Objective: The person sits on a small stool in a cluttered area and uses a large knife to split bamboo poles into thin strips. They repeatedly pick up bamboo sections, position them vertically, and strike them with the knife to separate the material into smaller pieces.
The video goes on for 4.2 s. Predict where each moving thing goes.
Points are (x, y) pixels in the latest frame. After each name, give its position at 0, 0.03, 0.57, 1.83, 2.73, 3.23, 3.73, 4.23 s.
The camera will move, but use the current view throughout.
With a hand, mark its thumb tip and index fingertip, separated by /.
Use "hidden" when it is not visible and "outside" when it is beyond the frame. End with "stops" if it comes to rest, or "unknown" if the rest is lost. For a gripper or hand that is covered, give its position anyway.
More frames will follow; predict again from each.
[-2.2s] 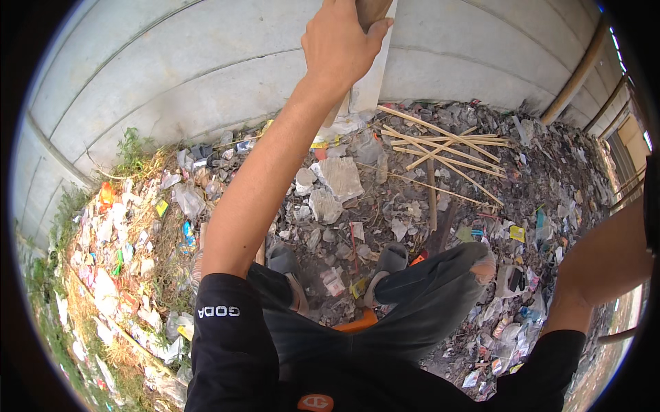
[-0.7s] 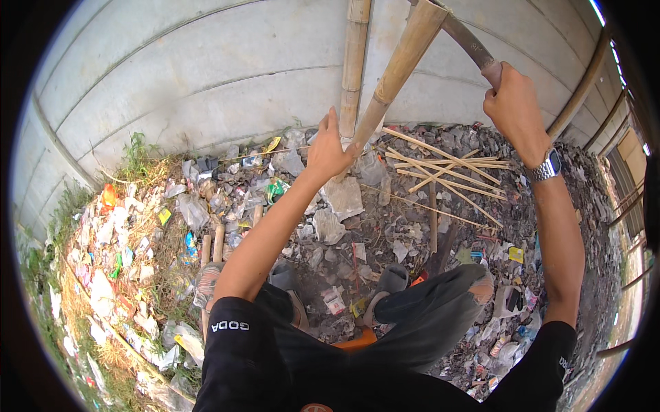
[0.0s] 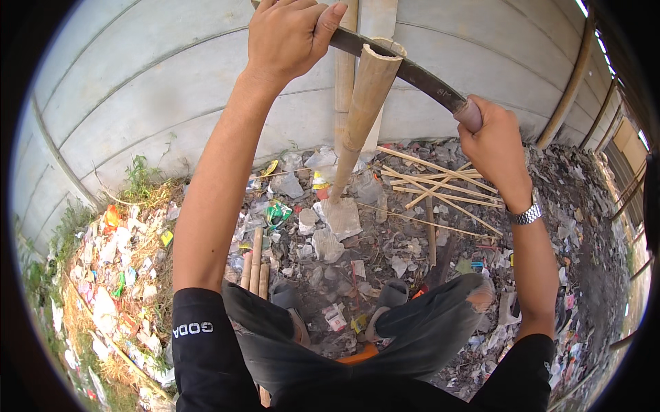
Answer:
thick bamboo pole: (362, 115) (360, 114) (362, 106) hidden (339, 105) (356, 97) stops
large machete knife: (415, 75) (413, 74) (420, 60) hidden (377, 52) (398, 50) (408, 43) (407, 28)
left hand: (334, 8)/(327, 2) (330, 8)/(321, 7) (334, 2)/(323, 6) (255, 217)/(253, 205) outside outside outside/(305, 7) outside
right hand: (467, 123)/(467, 117) (466, 122)/(466, 117) (459, 111)/(462, 107) unknown

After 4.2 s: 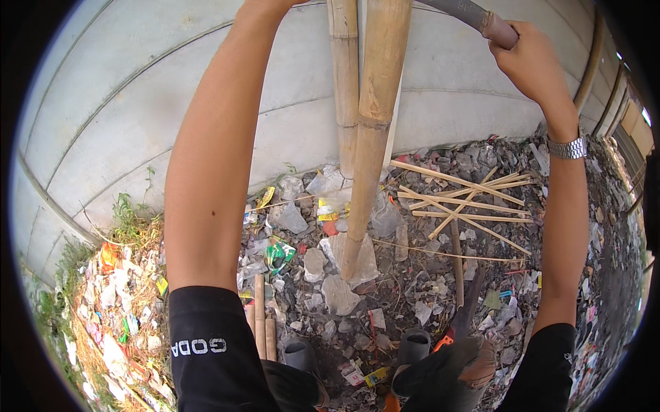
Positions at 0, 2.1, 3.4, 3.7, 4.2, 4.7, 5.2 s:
thick bamboo pole: (373, 134) hidden hidden (349, 94) hidden hidden (328, 121)
large machete knife: (454, 8) hidden hidden (347, 91) hidden outside (327, 115)

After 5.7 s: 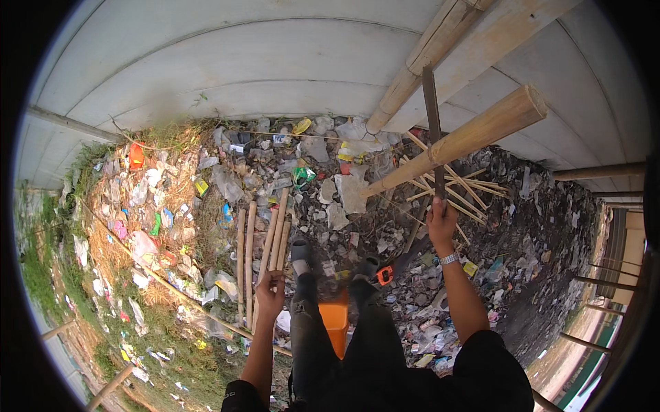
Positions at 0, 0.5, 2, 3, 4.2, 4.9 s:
thick bamboo pole: (454, 146) (369, 192) (325, 187) (419, 240) (394, 210) (385, 195)
large machete knife: (436, 139) (374, 211) (315, 174) (407, 247) (397, 223) (393, 206)
left hand: (283, 278)/(281, 273) (402, 200)/(384, 173) (260, 118)/(294, 124) (407, 257)/(410, 246) (376, 195)/(369, 193) (369, 177)/(359, 174)
right hand: (435, 200)/(435, 217) (365, 229)/(367, 237) (308, 229)/(315, 233) (391, 272)/(393, 274) (413, 240)/(418, 240) (408, 231)/(412, 228)

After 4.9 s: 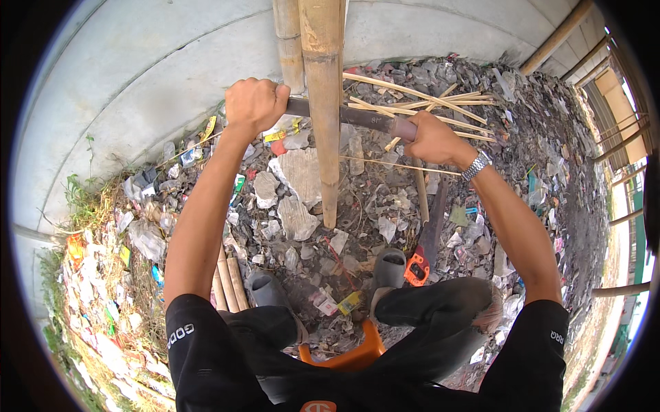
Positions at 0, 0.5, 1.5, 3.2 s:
thick bamboo pole: (325, 103) (257, 109) (284, 146) (319, 149)
large machete knife: (353, 116) (313, 172) (328, 216) (337, 188)
left hand: (279, 88)/(265, 102) (236, 147)/(233, 159) (292, 210)/(282, 180) unknown
right hand: (409, 150)/(411, 144) (372, 197)/(378, 180) (366, 259)/(356, 247) (373, 241)/(370, 237)

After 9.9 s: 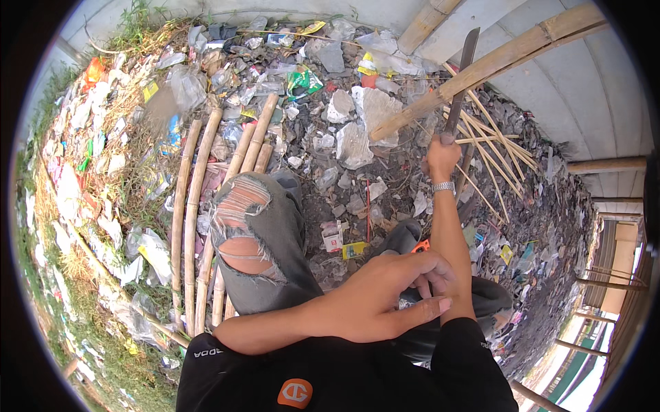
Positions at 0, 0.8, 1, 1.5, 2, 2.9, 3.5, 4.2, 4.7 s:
thick bamboo pole: (485, 69) (483, 74) (483, 76) (408, 22) (459, 43) (568, 143) (534, 80) (534, 92) hidden
large machete knife: (457, 98) (457, 104) (457, 106) (400, 128) (400, 141) (454, 103) (405, 153) (422, 173) hidden
left hand: (442, 304)/(446, 276) (438, 308)/(445, 282) (441, 303)/(447, 280) (436, 202)/(419, 137) (589, 77)/(545, 13) (609, 175)/(604, 115) (583, 54)/(548, 2) (579, 75)/(548, 16) (418, 62)/(394, 22)

